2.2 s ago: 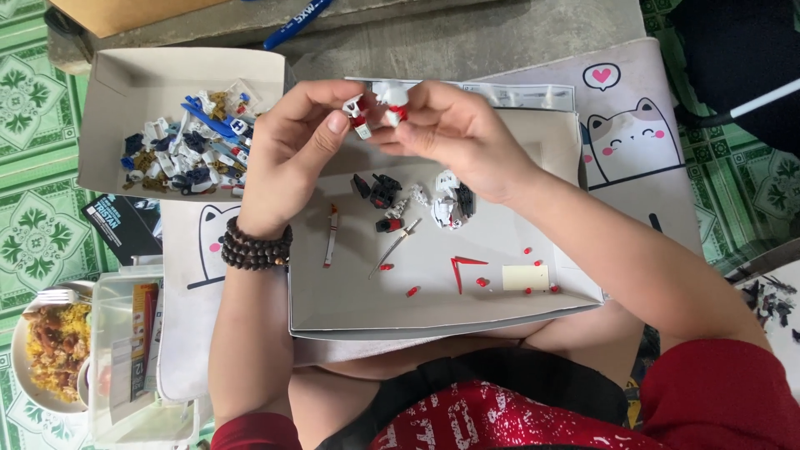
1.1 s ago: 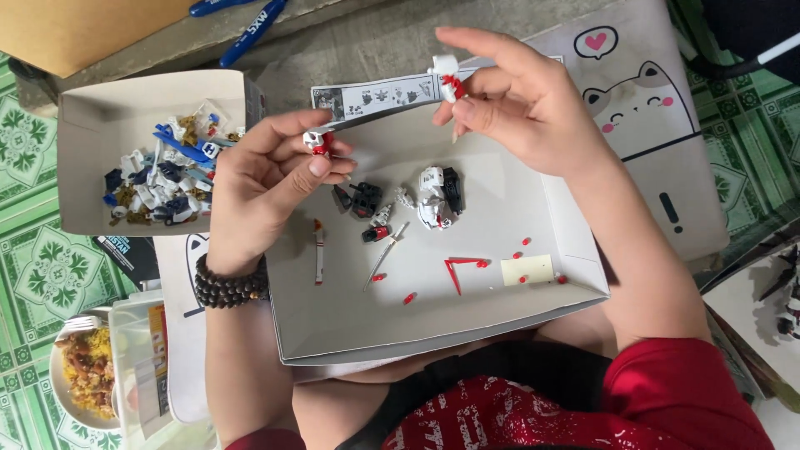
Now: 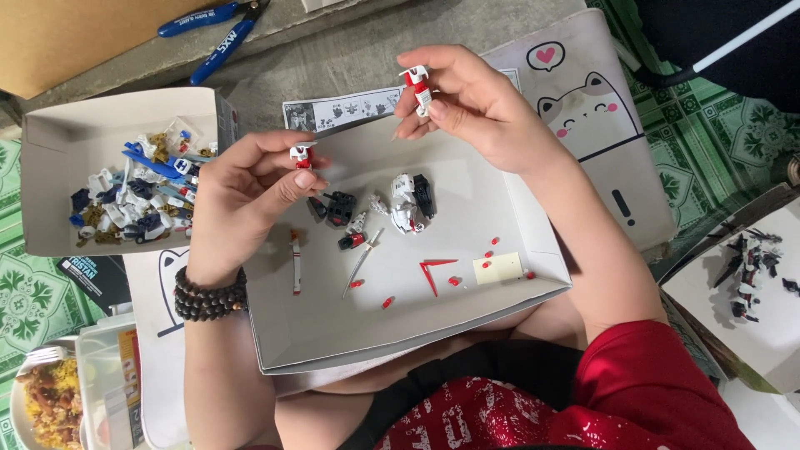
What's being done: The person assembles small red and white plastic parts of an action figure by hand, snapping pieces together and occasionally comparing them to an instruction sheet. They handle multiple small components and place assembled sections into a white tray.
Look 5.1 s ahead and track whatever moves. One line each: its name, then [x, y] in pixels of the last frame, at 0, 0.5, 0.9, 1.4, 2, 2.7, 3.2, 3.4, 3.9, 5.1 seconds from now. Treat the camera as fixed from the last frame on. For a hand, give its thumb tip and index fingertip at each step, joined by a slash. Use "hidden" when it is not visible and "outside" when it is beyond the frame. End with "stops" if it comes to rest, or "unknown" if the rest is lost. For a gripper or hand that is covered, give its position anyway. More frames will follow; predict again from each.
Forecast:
small white and red figure limb piece: [301, 156] [301, 155] [302, 155] [303, 157] [327, 168] [346, 193] [331, 172] [310, 164] [355, 186] [324, 173]
small white and red figure limb piece: [419, 89] [417, 90] [415, 87] [417, 84] [379, 167] [378, 218] [376, 189] [380, 145] [354, 148] [377, 115]
left hand: [309, 180]/[306, 139] [309, 180]/[303, 136] [309, 178]/[305, 141] [311, 181]/[307, 144] [331, 188]/[340, 149] [356, 227]/[376, 203] [368, 221]/[366, 166] [332, 185]/[299, 109] [358, 213]/[328, 112] [333, 194]/[331, 159]
right hand: [430, 111]/[404, 63] [422, 122]/[405, 70] [425, 115]/[402, 70] [425, 109]/[423, 71] [406, 178]/[395, 151] [407, 207]/[403, 185] [402, 185]/[382, 160] [403, 150]/[379, 137] [381, 203]/[353, 176] [396, 147]/[375, 145]

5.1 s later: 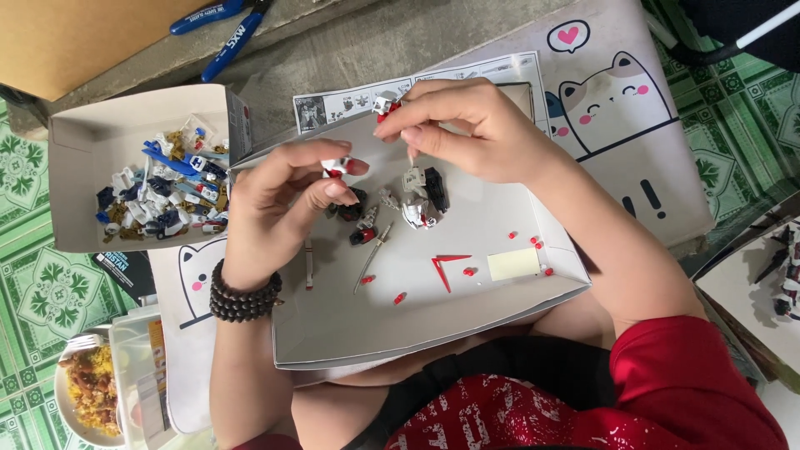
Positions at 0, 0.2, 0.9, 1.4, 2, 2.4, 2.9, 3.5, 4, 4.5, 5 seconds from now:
small white and red figure limb piece: [335, 169] [322, 162] [305, 164] [297, 160] [270, 145] [278, 151] [301, 155] [323, 163] [317, 161] [304, 146] [311, 146]
small white and red figure limb piece: [388, 106] [390, 94] [400, 129] [403, 131] [404, 127] [404, 122] [402, 126] [403, 127] [403, 116] stops
left hand: [344, 190]/[342, 154] [337, 189]/[321, 147] [320, 185]/[303, 152] [319, 178]/[301, 147] [295, 154]/[272, 133] [320, 161]/[275, 129] [337, 176]/[301, 131] [352, 190]/[324, 143] [348, 187]/[322, 139] [329, 180]/[304, 120] [321, 175]/[308, 116]
right hand: [409, 140]/[386, 138] [410, 140]/[385, 118] [409, 169]/[385, 113] [408, 173]/[393, 113] [409, 170]/[395, 109] [410, 165]/[394, 105] [411, 151]/[398, 115] [414, 150]/[398, 118] [413, 146]/[396, 103] [414, 158]/[392, 99] [411, 160]/[391, 102]

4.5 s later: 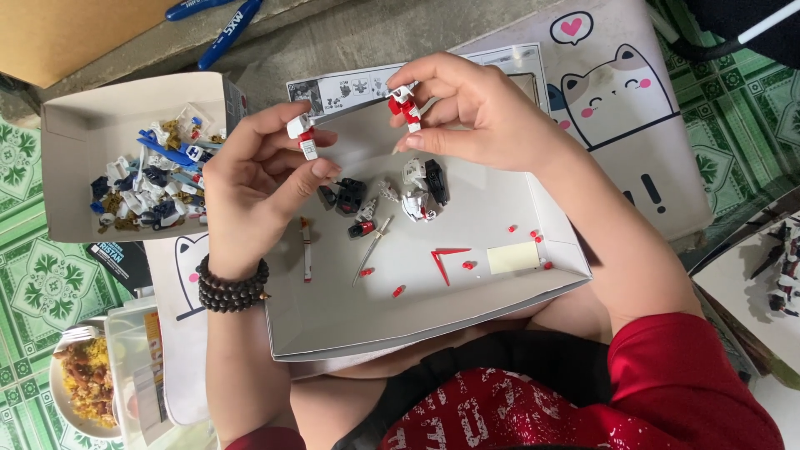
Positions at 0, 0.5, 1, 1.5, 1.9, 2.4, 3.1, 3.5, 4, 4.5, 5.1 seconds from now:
small white and red figure limb piece: [304, 135] [311, 135] [312, 133] [300, 122] [301, 124] [300, 121] [328, 133] [323, 134] [319, 140] [317, 143] [279, 117]
small white and red figure limb piece: [405, 106] [404, 110] [404, 113] [404, 112] [405, 113] [404, 112] [389, 113] [364, 125] [366, 146] [366, 157] [344, 136]
left hand: [329, 171]/[304, 108] [321, 165]/[308, 104] [315, 162]/[308, 115] [294, 145]/[293, 105] [298, 146]/[293, 104] [298, 146]/[288, 102] [333, 165]/[319, 104] [326, 165]/[303, 117] [331, 166]/[316, 110] [328, 168]/[314, 110] [290, 144]/[268, 81]
right hand: [416, 149]/[394, 88] [413, 152]/[394, 91] [413, 151]/[388, 97] [415, 150]/[389, 97] [417, 148]/[389, 96] [415, 149]/[389, 98] [393, 131]/[374, 114] [350, 145]/[321, 115] [340, 136]/[334, 130] [338, 141]/[327, 130] [347, 163]/[301, 85]

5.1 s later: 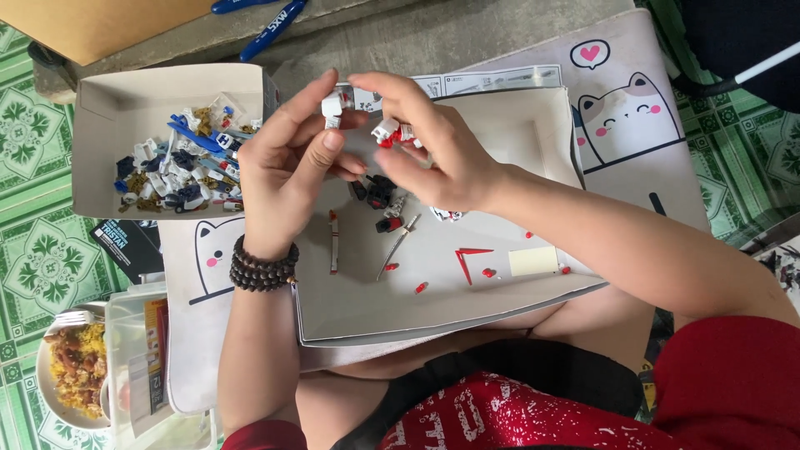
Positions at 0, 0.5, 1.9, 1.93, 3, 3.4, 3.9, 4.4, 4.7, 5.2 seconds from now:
small white and red figure limb piece: [332, 110] [318, 101] [330, 121] [326, 120] [326, 122] [327, 122] [327, 125] [352, 144] stops
small white and red figure limb piece: [391, 132] [378, 106] [378, 112] [377, 111] [375, 105] [376, 106] [385, 82] hidden hidden hidden
left hand: [339, 136]/[328, 77] [328, 130]/[310, 76] [345, 143]/[334, 97] [342, 142]/[330, 96] [328, 139]/[315, 95] [330, 136]/[321, 100] [338, 145]/[307, 107] [363, 166]/[337, 127] [369, 164]/[351, 129] [371, 161]/[353, 134]
right hand: [389, 158]/[361, 83] [374, 138]/[364, 85] [369, 155]/[367, 93] [370, 151]/[366, 92] [380, 128]/[372, 84] [386, 117]/[371, 82] [389, 117]/[365, 116] [370, 147]/[368, 149] [371, 148]/[378, 146] [373, 143]/[376, 147]

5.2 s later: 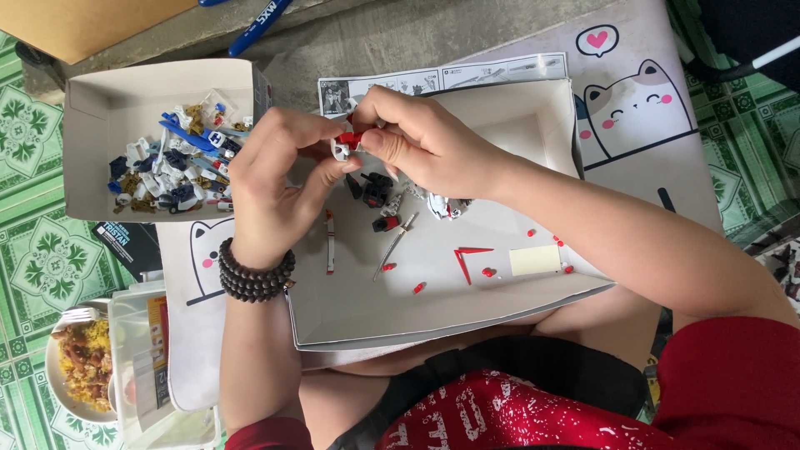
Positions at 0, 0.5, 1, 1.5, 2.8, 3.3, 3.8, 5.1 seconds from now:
small white and red figure limb piece: [345, 144] [342, 138] [349, 151] [349, 143] [336, 139] [316, 121] [322, 119] [330, 116]
left hand: [362, 158]/[342, 131] [363, 156]/[330, 124] [368, 170]/[337, 149] [368, 161]/[342, 134] [362, 159]/[342, 128] [339, 141]/[317, 115] [338, 146]/[327, 130] [339, 138]/[333, 137]
right hand: [363, 139]/[367, 144] [363, 140]/[363, 147] [367, 157]/[377, 161] [364, 149]/[375, 159] [359, 136]/[360, 152] [368, 144]/[347, 87] [367, 149]/[357, 94] [364, 147]/[346, 102]

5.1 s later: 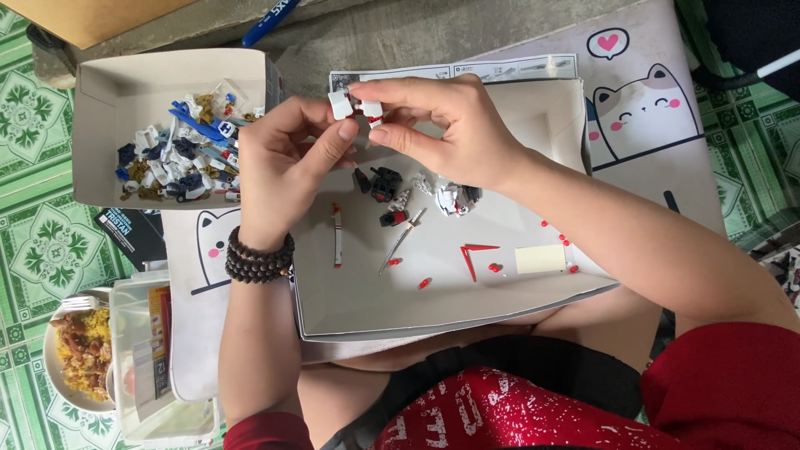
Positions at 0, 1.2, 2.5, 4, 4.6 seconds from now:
small white and red figure limb piece: [341, 106] [353, 121] [355, 130] [336, 117] [346, 129]
left hand: [350, 128]/[344, 127] [364, 144]/[358, 117] [366, 148]/[358, 123] [346, 130]/[349, 109] [354, 137]/[358, 117]
right hand: [375, 138]/[359, 92] [378, 137]/[375, 94] [381, 141]/[386, 93] [378, 145]/[371, 97] [384, 151]/[388, 104]

